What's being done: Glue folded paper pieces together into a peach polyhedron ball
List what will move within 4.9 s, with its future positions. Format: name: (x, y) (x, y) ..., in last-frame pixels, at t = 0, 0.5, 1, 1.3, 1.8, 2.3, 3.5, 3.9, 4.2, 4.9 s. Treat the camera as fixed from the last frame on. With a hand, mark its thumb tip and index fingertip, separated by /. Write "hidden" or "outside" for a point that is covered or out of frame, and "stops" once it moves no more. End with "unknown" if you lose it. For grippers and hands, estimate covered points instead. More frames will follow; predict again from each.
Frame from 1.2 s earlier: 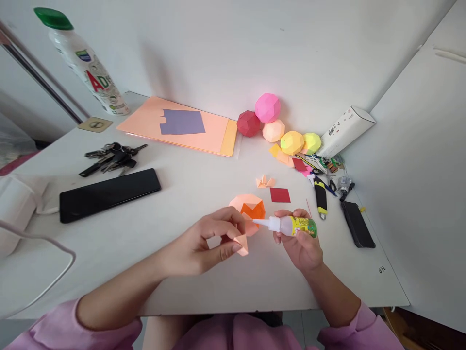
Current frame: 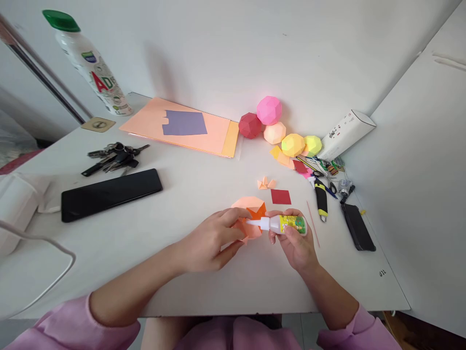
small glue bottle with yellow-green label: (286, 225) (286, 232) (292, 237) (299, 230) (293, 228) (287, 242) (285, 243) (284, 245) (283, 243) (285, 249)
right hand: (286, 226)/(285, 217) (281, 235)/(287, 224) (286, 240)/(293, 230) (294, 233)/(299, 223) (286, 231)/(294, 221) (271, 246)/(290, 231) (265, 252)/(288, 233) (263, 254)/(285, 234) (263, 253)/(286, 234) (272, 251)/(289, 240)

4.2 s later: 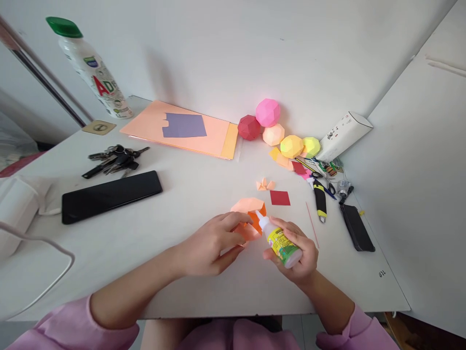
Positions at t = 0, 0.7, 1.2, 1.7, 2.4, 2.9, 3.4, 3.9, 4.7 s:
small glue bottle with yellow-green label: (282, 244) (284, 249) (282, 245) (286, 244) (295, 208) stops
small folded peach paper piece: (244, 244) (244, 244) (244, 244) (244, 244) (243, 239) (251, 243) (257, 250) stops
left hand: (241, 245)/(250, 253) (241, 244)/(250, 252) (241, 244)/(248, 252) (241, 243)/(249, 251) (237, 239)/(248, 248) (248, 246)/(255, 254) (254, 251)/(251, 267) (259, 263)/(258, 276) (259, 260)/(249, 271)
right hand: (262, 254)/(285, 235) (271, 252)/(288, 241) (272, 247)/(285, 237) (275, 245)/(289, 236) (291, 209)/(298, 208) (292, 214)/(293, 218) (270, 270)/(267, 249) (269, 258)/(272, 253) (264, 260)/(261, 260)

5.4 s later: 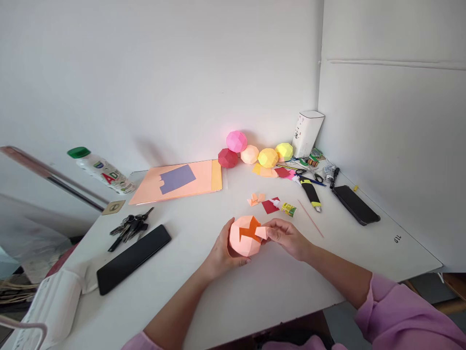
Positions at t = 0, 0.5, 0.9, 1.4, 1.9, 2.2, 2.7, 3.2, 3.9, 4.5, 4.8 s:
unfinished peach paper polyhedron ball: (245, 235) (246, 240) (242, 241) (243, 244) (247, 246) (247, 246) (249, 251) stops
small folded peach paper piece: (261, 232) (263, 237) (265, 234) (263, 241) (261, 243) (260, 246) (264, 238) (264, 242) (267, 243) stops
left hand: (249, 259)/(233, 217) (240, 257)/(240, 220) (242, 251)/(237, 221) (241, 257)/(239, 223) (246, 260)/(241, 224) (246, 260)/(241, 224) (248, 266)/(245, 225) (248, 264)/(246, 227) (250, 268)/(249, 228) stops
right hand: (267, 231)/(262, 232) (269, 237)/(265, 239) (272, 234)/(271, 240) (268, 240)/(265, 240) (263, 241)/(264, 245) (264, 244)/(265, 249) (272, 235)/(272, 238) (271, 238)/(273, 242) (273, 235)/(273, 241) (273, 238)/(272, 244) (273, 240)/(272, 246)

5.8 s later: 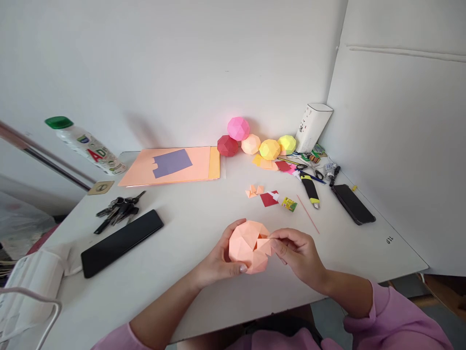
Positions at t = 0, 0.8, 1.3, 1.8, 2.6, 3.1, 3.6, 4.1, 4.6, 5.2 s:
small folded peach paper piece: (264, 246) (264, 247) (263, 247) (263, 249) (264, 250) (264, 251) (264, 254) stops
left hand: (245, 268)/(245, 221) (245, 268)/(246, 222) (245, 268)/(245, 222) (246, 268)/(246, 221) (246, 271)/(244, 221) (246, 271)/(243, 221) (247, 276)/(243, 223) stops
right hand: (272, 241)/(269, 245) (271, 242)/(268, 246) (271, 241)/(271, 248) (270, 243)/(269, 250) (270, 243)/(270, 251) (270, 247)/(266, 253) (270, 249)/(263, 254) (268, 249)/(263, 255) (270, 248)/(270, 248) (270, 249)/(266, 251)

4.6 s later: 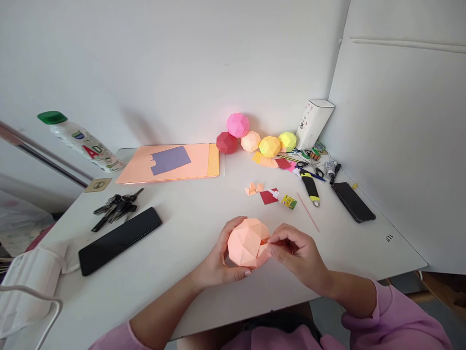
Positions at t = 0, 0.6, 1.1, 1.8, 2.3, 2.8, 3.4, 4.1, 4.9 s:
unfinished peach paper polyhedron ball: (248, 243) (250, 245) (253, 251) (254, 258) (254, 256) (251, 254) stops
small folded peach paper piece: (263, 252) (262, 253) (260, 260) (260, 267) (259, 259) (257, 263) stops
left hand: (249, 274)/(242, 220) (250, 274)/(245, 220) (256, 280)/(253, 226) (263, 286)/(258, 233) (261, 283)/(256, 233) (257, 267)/(249, 228) (245, 242)/(258, 238) (244, 247)/(255, 238) (245, 251)/(255, 241)
right hand: (269, 246)/(270, 247) (270, 248)/(266, 249) (265, 251)/(263, 255) (265, 259)/(261, 266) (267, 252)/(269, 248) (257, 270)/(265, 275) (256, 269)/(269, 274) (255, 264)/(269, 270) (256, 264)/(270, 270)

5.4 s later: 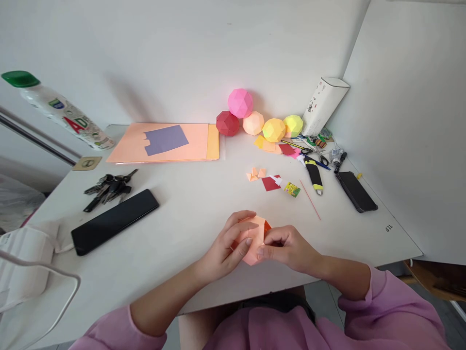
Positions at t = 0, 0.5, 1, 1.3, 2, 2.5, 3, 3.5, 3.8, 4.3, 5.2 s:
unfinished peach paper polyhedron ball: (253, 239) (253, 238) (253, 236) (253, 234) (255, 234) (255, 234) (256, 235) (257, 239) (257, 242) (256, 263) (252, 280)
small folded peach paper piece: (256, 250) (256, 249) (256, 244) (257, 238) (258, 240) (259, 240) (260, 241) (263, 244) (263, 244) (264, 254) (260, 280)
left hand: (248, 238)/(259, 229) (247, 240)/(258, 227) (256, 253)/(260, 226) (261, 261)/(253, 216) (264, 256)/(254, 216) (266, 258)/(253, 215) (265, 255)/(252, 217) (268, 263)/(249, 215) (270, 276)/(249, 217) (249, 246)/(265, 230) (251, 274)/(252, 264)
right hand: (258, 251)/(273, 259) (258, 250)/(274, 258) (257, 247)/(266, 253) (258, 243)/(271, 250) (256, 250)/(264, 253) (255, 249)/(264, 252) (256, 253)/(265, 251) (263, 237)/(270, 240) (262, 241)/(266, 237) (263, 252)/(260, 250) (263, 273)/(263, 279)

